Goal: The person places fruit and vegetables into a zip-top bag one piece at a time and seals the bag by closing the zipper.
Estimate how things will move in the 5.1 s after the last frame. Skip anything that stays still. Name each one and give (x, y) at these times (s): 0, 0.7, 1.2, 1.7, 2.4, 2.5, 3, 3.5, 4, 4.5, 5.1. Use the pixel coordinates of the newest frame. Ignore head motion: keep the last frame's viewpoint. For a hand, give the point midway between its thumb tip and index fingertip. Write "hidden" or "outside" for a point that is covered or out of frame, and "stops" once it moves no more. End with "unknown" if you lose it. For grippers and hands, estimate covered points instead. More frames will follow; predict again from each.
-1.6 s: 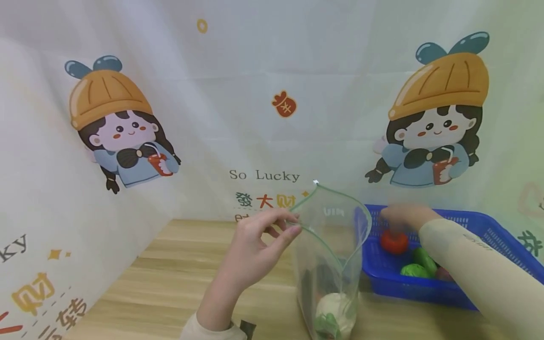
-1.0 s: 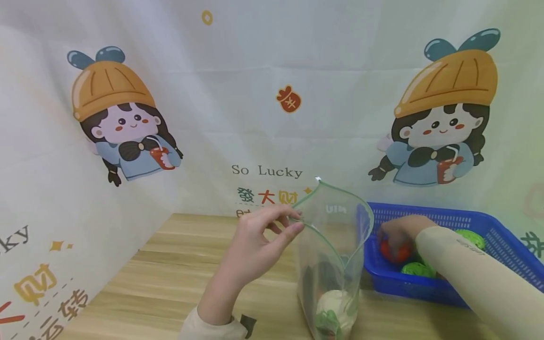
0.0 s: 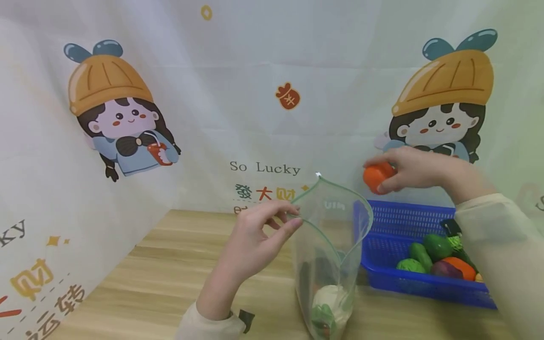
red tomato: (379, 177) (315, 214) (309, 231) (302, 254) stops
green bell pepper: (438, 246) (438, 246) (438, 246) (438, 246) (438, 246) (438, 246) (438, 246) (438, 246) (438, 244) (437, 235) (388, 156)
right hand: (356, 180) (302, 223) unknown

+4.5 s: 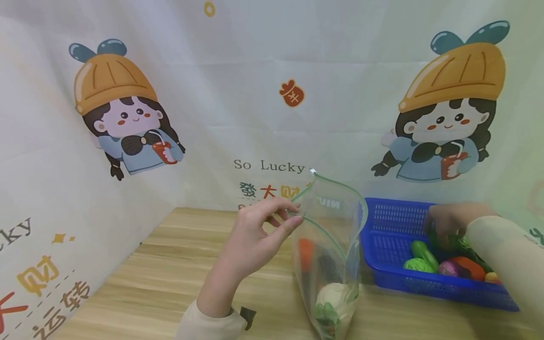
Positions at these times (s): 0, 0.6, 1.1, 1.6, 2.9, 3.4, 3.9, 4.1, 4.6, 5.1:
green bell pepper: (445, 234) (395, 154) (334, 195) (312, 281) stops
long green chili pepper: (424, 254) (424, 254) (424, 254) (424, 254) (424, 254) (424, 254) (429, 259) (429, 259) (410, 235) (411, 181)
right hand: (415, 232) (375, 157) (319, 198) (303, 213) (364, 206) (394, 239) (402, 249) (401, 249) (384, 219) (397, 176)

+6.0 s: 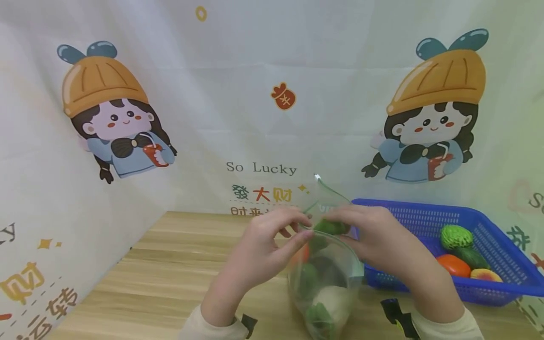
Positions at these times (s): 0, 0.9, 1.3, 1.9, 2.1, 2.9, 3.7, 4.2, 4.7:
clear zip-top bag: (324, 265) (325, 271) (326, 263) (327, 269) (331, 272) (336, 273) (334, 271) stops
long green chili pepper: (328, 230) (313, 259) (322, 263) stops
small light green cabbage: (395, 263) (395, 263) (395, 263) (395, 263) (395, 263) (395, 263) (393, 245) (360, 188) (346, 243)
left hand: (302, 227) (300, 225) (286, 216) (289, 216) (292, 218) stops
right hand: (314, 225) (317, 231) (336, 207) (335, 230) (333, 235) (360, 224) (370, 234) (339, 192) (328, 244)

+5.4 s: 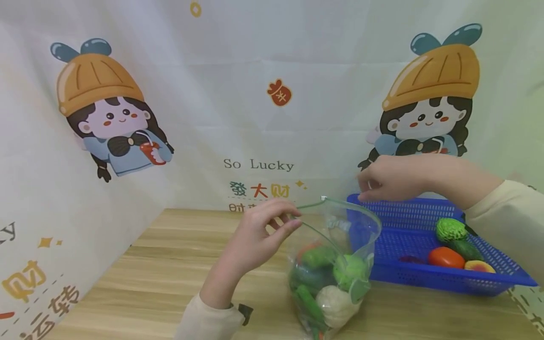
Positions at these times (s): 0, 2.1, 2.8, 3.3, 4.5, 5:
orange-red tomato: (445, 258) (422, 226) (337, 217) (328, 286) stops
right hand: (351, 202) (393, 214) (320, 214) (314, 232) (378, 237) unknown

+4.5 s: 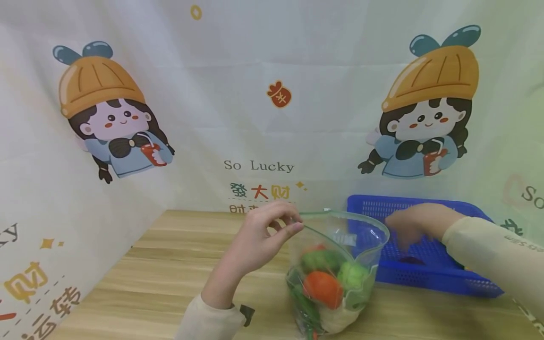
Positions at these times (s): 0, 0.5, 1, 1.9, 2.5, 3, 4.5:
clear zip-top bag: (333, 270) (333, 271) (333, 270) (333, 271) (332, 271) (331, 273) (319, 267)
purple onion: (411, 262) hidden hidden (355, 211) (323, 254) (329, 264) (314, 259)
left hand: (295, 223) (294, 223) (296, 223) (298, 223) (300, 222) (302, 225) (282, 212)

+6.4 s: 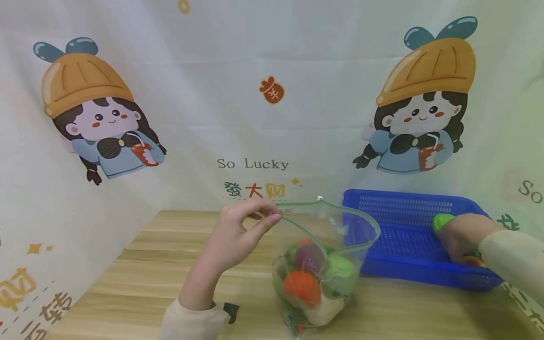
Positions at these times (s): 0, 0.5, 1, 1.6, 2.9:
yellow-red peach: hidden hidden hidden (331, 191) (336, 242)

